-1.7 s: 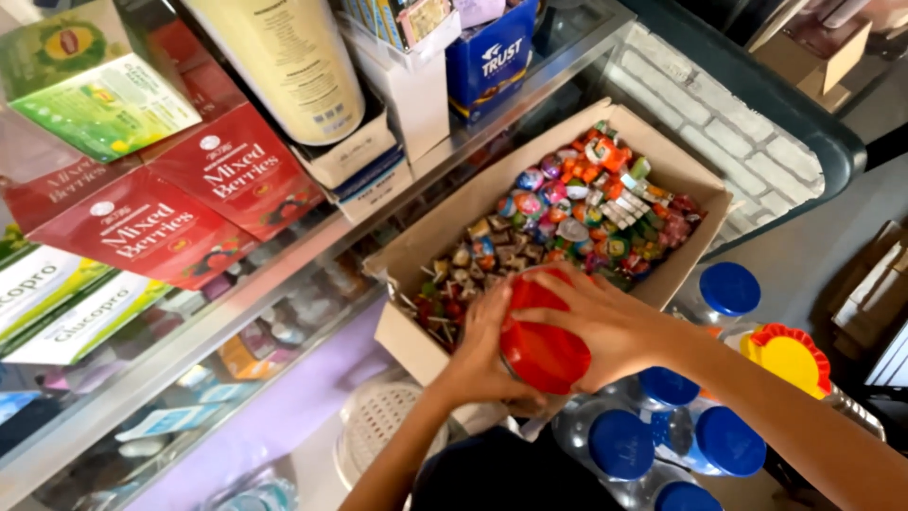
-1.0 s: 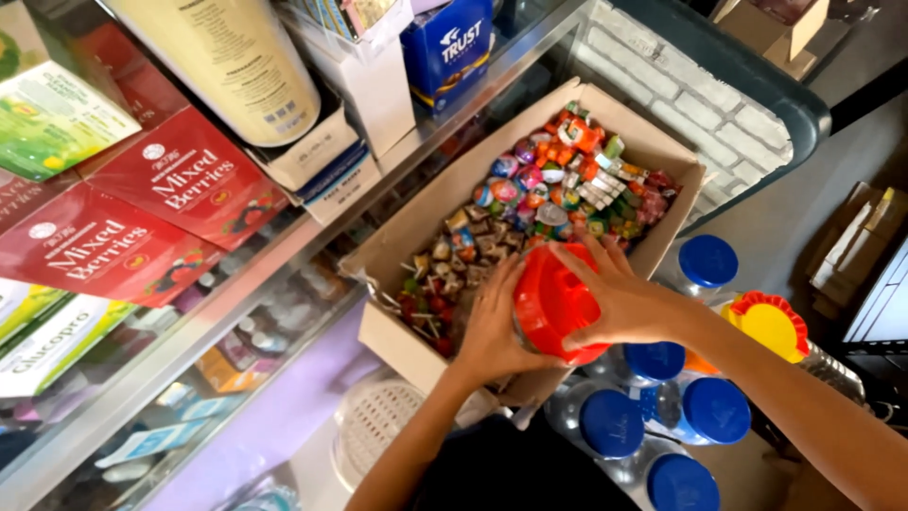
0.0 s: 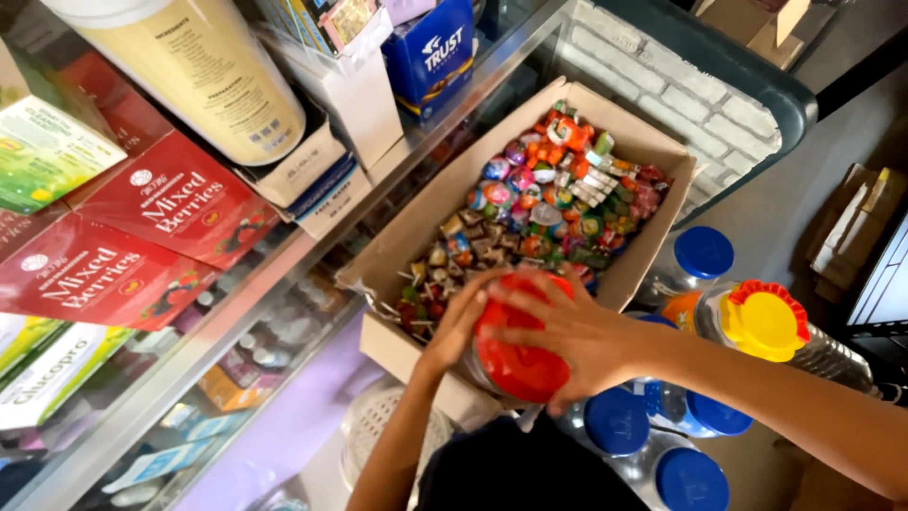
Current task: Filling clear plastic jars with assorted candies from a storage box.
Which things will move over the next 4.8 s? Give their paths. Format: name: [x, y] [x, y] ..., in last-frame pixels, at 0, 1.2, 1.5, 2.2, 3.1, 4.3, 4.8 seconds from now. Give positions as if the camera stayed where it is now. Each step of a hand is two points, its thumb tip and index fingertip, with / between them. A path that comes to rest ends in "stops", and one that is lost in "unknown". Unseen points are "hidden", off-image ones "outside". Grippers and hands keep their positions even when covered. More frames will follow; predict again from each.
red plastic jar lid: [525, 336] [587, 182] [549, 250] [509, 249] stops
clear plastic jar: [508, 355] [524, 335] [521, 336] [504, 337] [510, 333] [514, 342] [511, 348]
red and white egg candies: hidden hidden hidden hidden hidden [583, 236] [516, 336]
left hand: [483, 294]/[504, 273] [474, 306]/[489, 282] [487, 323]/[501, 303] [468, 342]/[489, 305] [479, 337]/[495, 307] [483, 347]/[503, 311] [478, 348]/[495, 308]
right hand: [577, 414]/[479, 349] [606, 273]/[572, 158] [564, 314]/[530, 252] [578, 284]/[566, 259] [568, 295]/[568, 265] [571, 258]/[572, 225] [526, 353]/[508, 315]

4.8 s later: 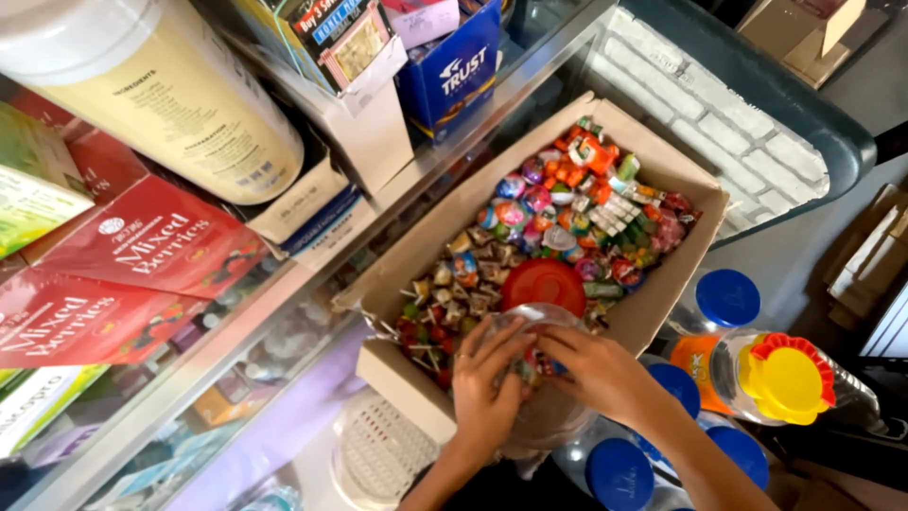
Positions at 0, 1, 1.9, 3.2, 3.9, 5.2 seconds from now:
clear plastic jar: [542, 380] [505, 278] [506, 269] stops
left hand: [506, 375]/[529, 336] [464, 268]/[489, 236] [467, 263]/[486, 241] [470, 269]/[480, 255] [462, 267]/[470, 254] [467, 264]/[479, 252]
right hand: [554, 382]/[538, 341] [578, 248]/[556, 204] [554, 245]/[555, 222] [592, 194]/[590, 189] [541, 449]/[510, 441] [522, 280]/[514, 235]

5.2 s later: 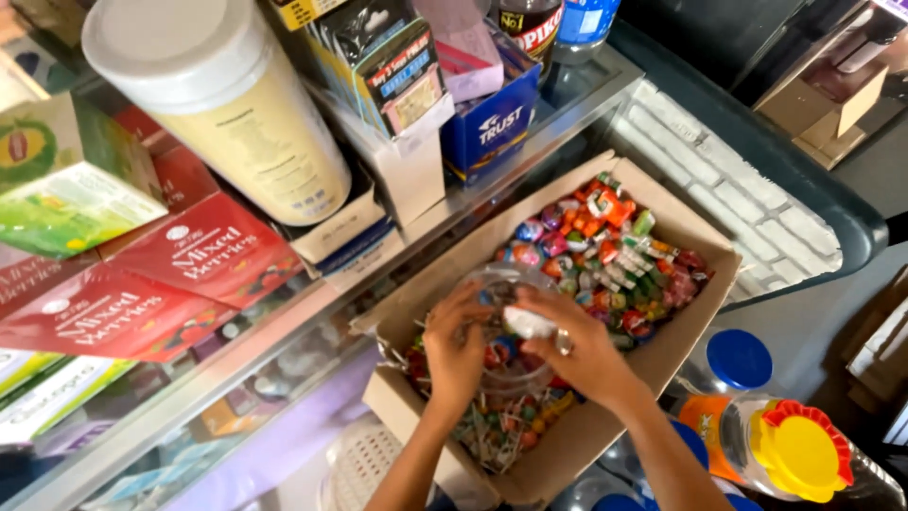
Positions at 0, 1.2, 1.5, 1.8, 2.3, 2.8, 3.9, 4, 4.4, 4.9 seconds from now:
pink, green and white egg candies: hidden hidden hidden hidden [636, 273] [576, 277] [494, 335] [493, 332] [498, 325] [497, 325]
left hand: [475, 323]/[487, 313] [462, 325]/[481, 309] [466, 323]/[483, 310] [468, 326]/[484, 312] [462, 323]/[478, 308] [466, 324]/[481, 309] [443, 324]/[455, 304] [443, 323]/[457, 302] [458, 317]/[473, 296] [457, 318]/[473, 297]
right hand: [526, 346]/[522, 302] [593, 320]/[592, 296] [593, 316]/[598, 306] [591, 325]/[604, 317] [632, 263]/[631, 252] [589, 270]/[590, 242] [579, 251]/[589, 224] [567, 260]/[569, 218] [564, 267]/[558, 234] [587, 232]/[586, 224]

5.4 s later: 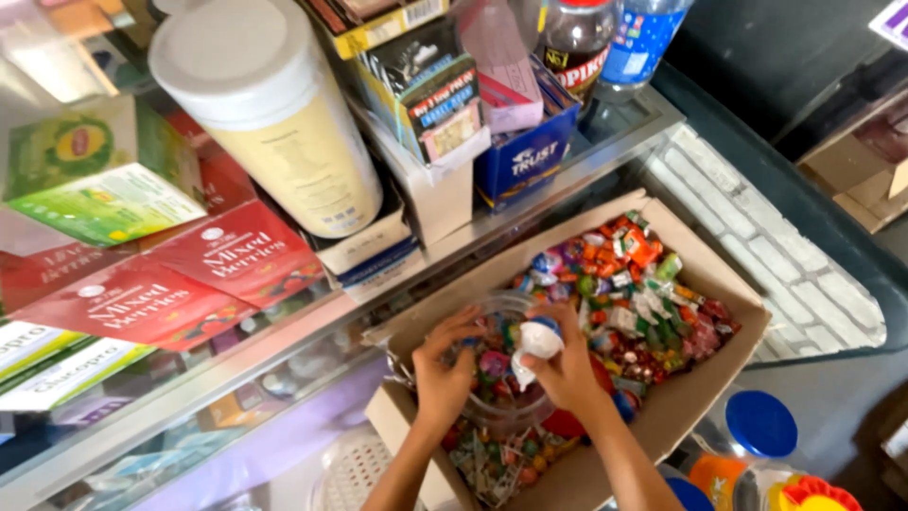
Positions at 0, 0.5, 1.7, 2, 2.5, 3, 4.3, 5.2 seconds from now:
clear plastic jar: [506, 361] [507, 361] [504, 362] [505, 362] [507, 364] [503, 359] [521, 348] [508, 340]
blue and green egg candies: hidden hidden hidden hidden [544, 271] [551, 267] [532, 339] [535, 334]
left hand: [465, 352]/[481, 332] [471, 351]/[487, 331] [459, 358]/[477, 340] [460, 359]/[478, 340] [462, 360]/[478, 342] [460, 356]/[477, 338] [485, 343]/[497, 328] [459, 341]/[476, 322]
right hand: [525, 357]/[534, 313] [517, 357]/[530, 301] [577, 301]/[583, 272] [576, 290]/[579, 257] [541, 285]/[554, 246] [548, 271]/[552, 250] [593, 327]/[580, 299] [584, 293]/[595, 271]

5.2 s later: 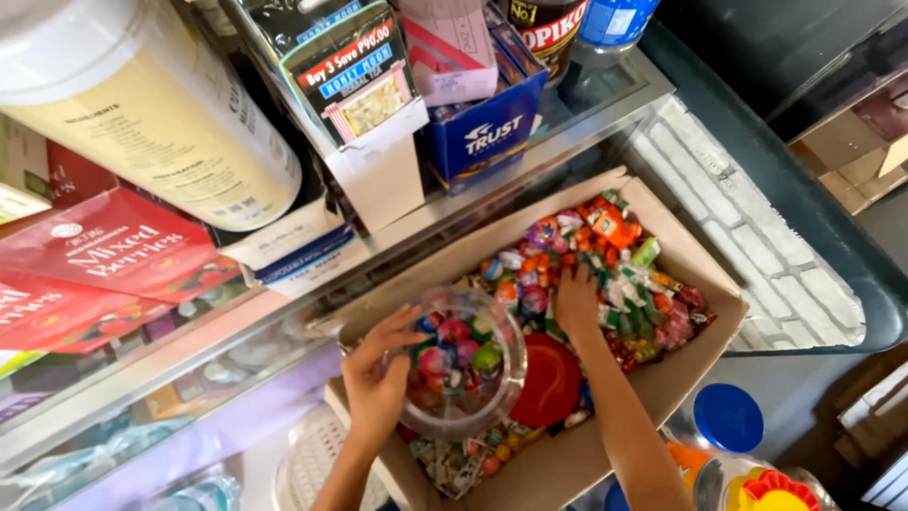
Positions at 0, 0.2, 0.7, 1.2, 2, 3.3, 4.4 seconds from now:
clear plastic jar: [455, 362] [462, 356] [462, 352] [461, 353] [444, 359] [469, 346] [475, 345]
orange and white egg candies: hidden hidden hidden hidden [475, 369] [471, 326] [479, 327]
purple and white egg candies: [545, 233] [545, 233] [545, 233] [545, 233] [545, 233] [555, 239] [563, 224]
left hand: [401, 358]/[421, 339] [409, 353]/[428, 333] [412, 348]/[429, 328] [411, 345]/[429, 328] [411, 348]/[424, 332] [422, 345]/[439, 325] [428, 343]/[443, 322]
right hand: [553, 293]/[568, 271] [551, 290]/[564, 265] [555, 293]/[555, 266] [525, 308]/[513, 285] [454, 392]/[475, 335] [551, 250]/[557, 222] [526, 251]/[552, 237]

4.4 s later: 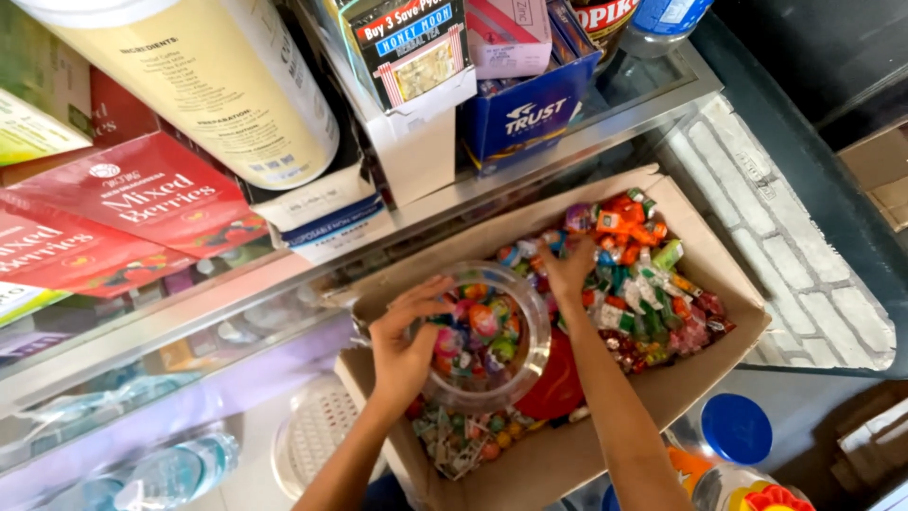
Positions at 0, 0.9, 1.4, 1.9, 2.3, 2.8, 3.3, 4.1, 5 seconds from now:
clear plastic jar: [478, 338] [471, 345] [443, 357] [460, 355] [476, 334] [483, 318] [485, 329] [479, 324] [468, 339]
orange and white egg candies: [485, 319] [465, 332] [435, 347] [453, 338] [476, 315] [478, 302] [480, 314] hidden hidden
purple and white egg candies: [577, 221] [602, 291] [498, 317] [455, 373] [471, 356] [473, 343] [476, 350] hidden hidden
pink and blue egg candies: hidden hidden hidden hidden hidden hidden [565, 217] [514, 331] [471, 354]
left hand: [429, 329]/[449, 310] [426, 337]/[446, 321] [410, 340]/[426, 325] [418, 341]/[437, 326] [431, 330]/[449, 311] [436, 314]/[452, 296] [438, 320]/[457, 300] [444, 311]/[460, 294] [427, 337]/[447, 316]
right hand: [537, 244]/[566, 234] [619, 287]/[605, 253] [467, 345]/[482, 301] [592, 253]/[586, 236] [532, 265]/[546, 222] [529, 264]/[532, 225] [555, 235]/[564, 197] [495, 347]/[480, 294] [553, 225]/[556, 205]

